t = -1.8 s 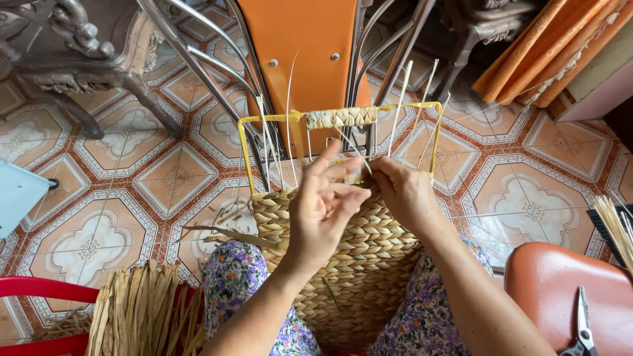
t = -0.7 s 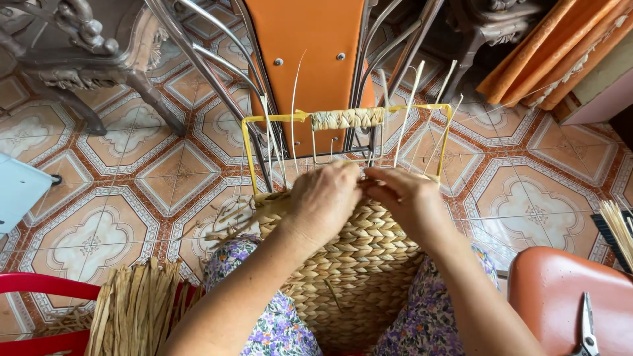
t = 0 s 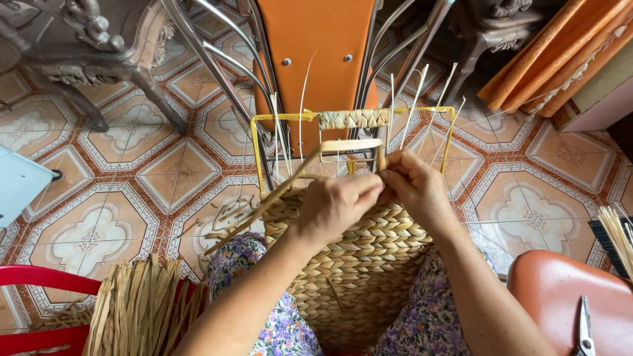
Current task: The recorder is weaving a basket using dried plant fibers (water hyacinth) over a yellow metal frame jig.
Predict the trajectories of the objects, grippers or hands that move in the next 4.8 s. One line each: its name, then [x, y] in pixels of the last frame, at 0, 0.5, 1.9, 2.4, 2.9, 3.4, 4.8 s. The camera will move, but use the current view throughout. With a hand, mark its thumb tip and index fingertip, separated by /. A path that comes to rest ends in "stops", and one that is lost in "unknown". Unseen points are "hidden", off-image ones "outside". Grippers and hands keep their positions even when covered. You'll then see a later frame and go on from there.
short dried water hyacinth strand: [282, 189] [244, 225] [377, 171] [382, 165] [342, 201] [328, 217] [303, 230]
left hand: [376, 186]/[374, 186] [368, 197]/[352, 191] [342, 181]/[345, 169] [342, 171]/[340, 177] [339, 172]/[332, 183] [326, 176]/[318, 169] [165, 311]/[166, 308]
right hand: [384, 174]/[380, 170] [374, 172]/[374, 168] [367, 201]/[359, 174] [364, 186]/[354, 176] [408, 170]/[402, 166] [444, 162]/[442, 157] unknown

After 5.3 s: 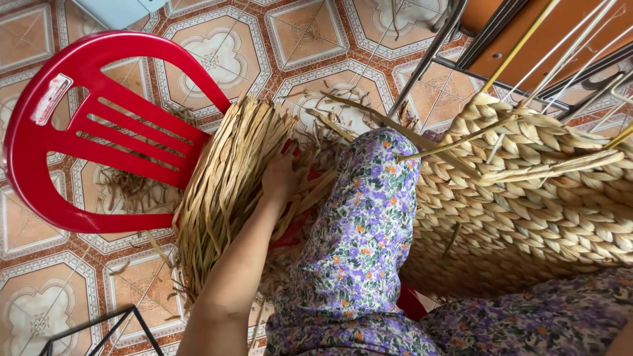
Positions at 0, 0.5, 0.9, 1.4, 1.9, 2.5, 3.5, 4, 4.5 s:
woven basket on yellow metal frame: hidden [560, 186] [531, 206] [570, 231] [558, 228] [571, 232] [563, 236] [572, 237] [564, 232]
long dried water hyacinth strand: hidden [245, 107] [492, 70] [435, 144] [429, 141] [441, 153] [458, 152] [442, 180] [395, 181]
short dried water hyacinth strand: [544, 170] [544, 170] [544, 170] [470, 149] [463, 146] [466, 156] [526, 127] [406, 178] [450, 105]
left hand: [305, 169]/[295, 164] [237, 38]/[247, 35] [463, 82]/[471, 70] [632, 184]/outside [605, 155]/[602, 147] [571, 202]/[624, 166] [594, 156]/[591, 163] [621, 190]/[632, 167] [533, 171]/[570, 144]

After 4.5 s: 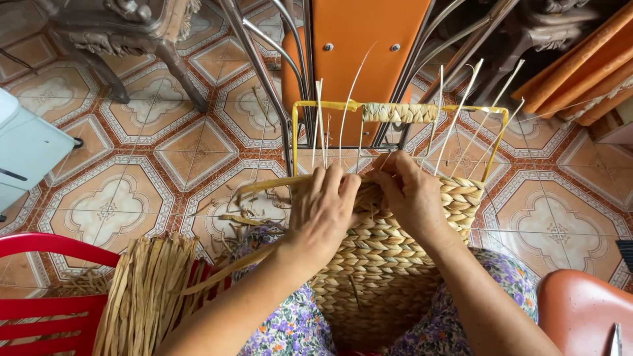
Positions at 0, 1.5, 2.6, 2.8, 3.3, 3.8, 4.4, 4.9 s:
long dried water hyacinth strand: [252, 257] [213, 192] [308, 193] [243, 146] [315, 191] [222, 200] [224, 204] [206, 216]
short dried water hyacinth strand: [267, 184] [268, 210] hidden hidden hidden [316, 203] [242, 240] hidden
left hand: [346, 200]/[350, 176] [363, 206]/[361, 205] [300, 203]/[292, 207] [319, 194]/[304, 188] [342, 169]/[337, 172] [315, 184]/[306, 175] [322, 198]/[318, 185] [319, 198]/[313, 184]
right hand: [379, 174]/[381, 170] [368, 181]/[368, 172] [341, 198]/[340, 178] [345, 181]/[348, 171] [363, 172]/[360, 164] [343, 182]/[337, 171] [346, 175]/[350, 174] [345, 189]/[340, 176]

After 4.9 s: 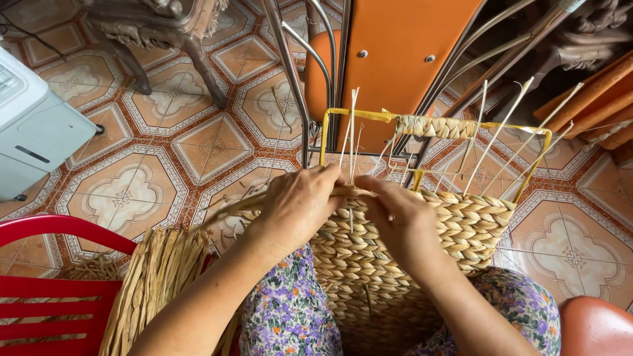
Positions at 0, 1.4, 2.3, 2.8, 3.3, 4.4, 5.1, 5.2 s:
long dried water hyacinth strand: [232, 208] [247, 249] [237, 290] [322, 227] [229, 228] [224, 177] [349, 67] [351, 64]
left hand: [343, 199]/[338, 185] [348, 228]/[339, 189] [317, 199]/[319, 197] [336, 175]/[347, 169] [322, 188]/[310, 160] [320, 207]/[311, 197] [319, 158]/[336, 158] [319, 157]/[339, 153]
right hand: [373, 192]/[369, 179] [362, 179]/[358, 178] [355, 190]/[353, 177] [352, 178]/[352, 173] [341, 178]/[332, 172] [325, 188]/[331, 175] [338, 189]/[331, 160] [338, 196]/[331, 163]

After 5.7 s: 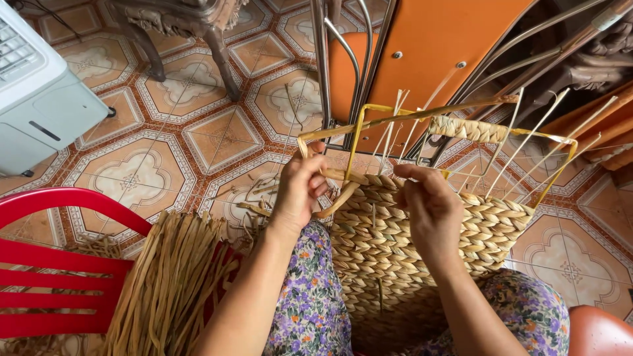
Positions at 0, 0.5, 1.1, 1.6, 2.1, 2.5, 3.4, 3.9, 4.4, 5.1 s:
long dried water hyacinth strand: [381, 121] [321, 128] [302, 134] [275, 168] [286, 169] [258, 137] [305, 143] [220, 187] [360, 280] [471, 196]
short dried water hyacinth strand: [336, 203] [336, 203] [336, 203] [336, 203] [297, 187] [262, 132] [372, 107] [395, 170] [391, 273] [367, 264]
left hand: [319, 158]/[324, 153] [280, 143]/[296, 149] [265, 142]/[272, 139] [273, 183]/[292, 209] [353, 204]/[338, 194] [337, 176]/[338, 175] [352, 167]/[368, 175] [349, 182]/[345, 183] [339, 186]/[351, 163] [354, 184]/[358, 174]
right hand: [403, 186]/[393, 173] [406, 178]/[398, 173] [373, 180]/[364, 174] [339, 169]/[334, 153] [336, 177]/[344, 176] [329, 163]/[334, 156] [369, 172]/[381, 144] [387, 219]/[381, 208] [374, 255]/[368, 239] [376, 203]/[375, 188]

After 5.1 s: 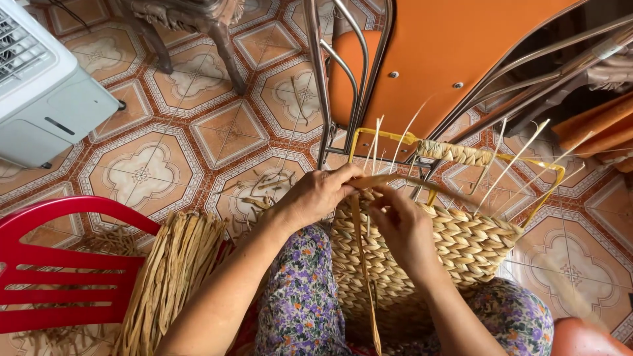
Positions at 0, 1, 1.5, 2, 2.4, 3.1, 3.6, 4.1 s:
long dried water hyacinth strand: [475, 206] [493, 220] [504, 189] [463, 237] [421, 218] [459, 230] [473, 250] [403, 216]
short dried water hyacinth strand: [365, 272] [375, 269] [337, 268] [355, 270] [360, 272] [383, 219] [402, 174] [396, 190]
left hand: [354, 189]/[358, 179] [350, 186]/[353, 181] [362, 181]/[361, 179] [360, 181]/[361, 182] [346, 188]/[351, 188] [367, 192]/[371, 186] [358, 183]/[355, 177] [371, 185]/[373, 180]
right hand: [375, 210]/[375, 194] [386, 190]/[378, 176] [373, 216]/[367, 210] [374, 199]/[393, 199] [397, 209]/[420, 214] [405, 208]/[396, 200] [374, 188]/[371, 182] [411, 198]/[421, 190]

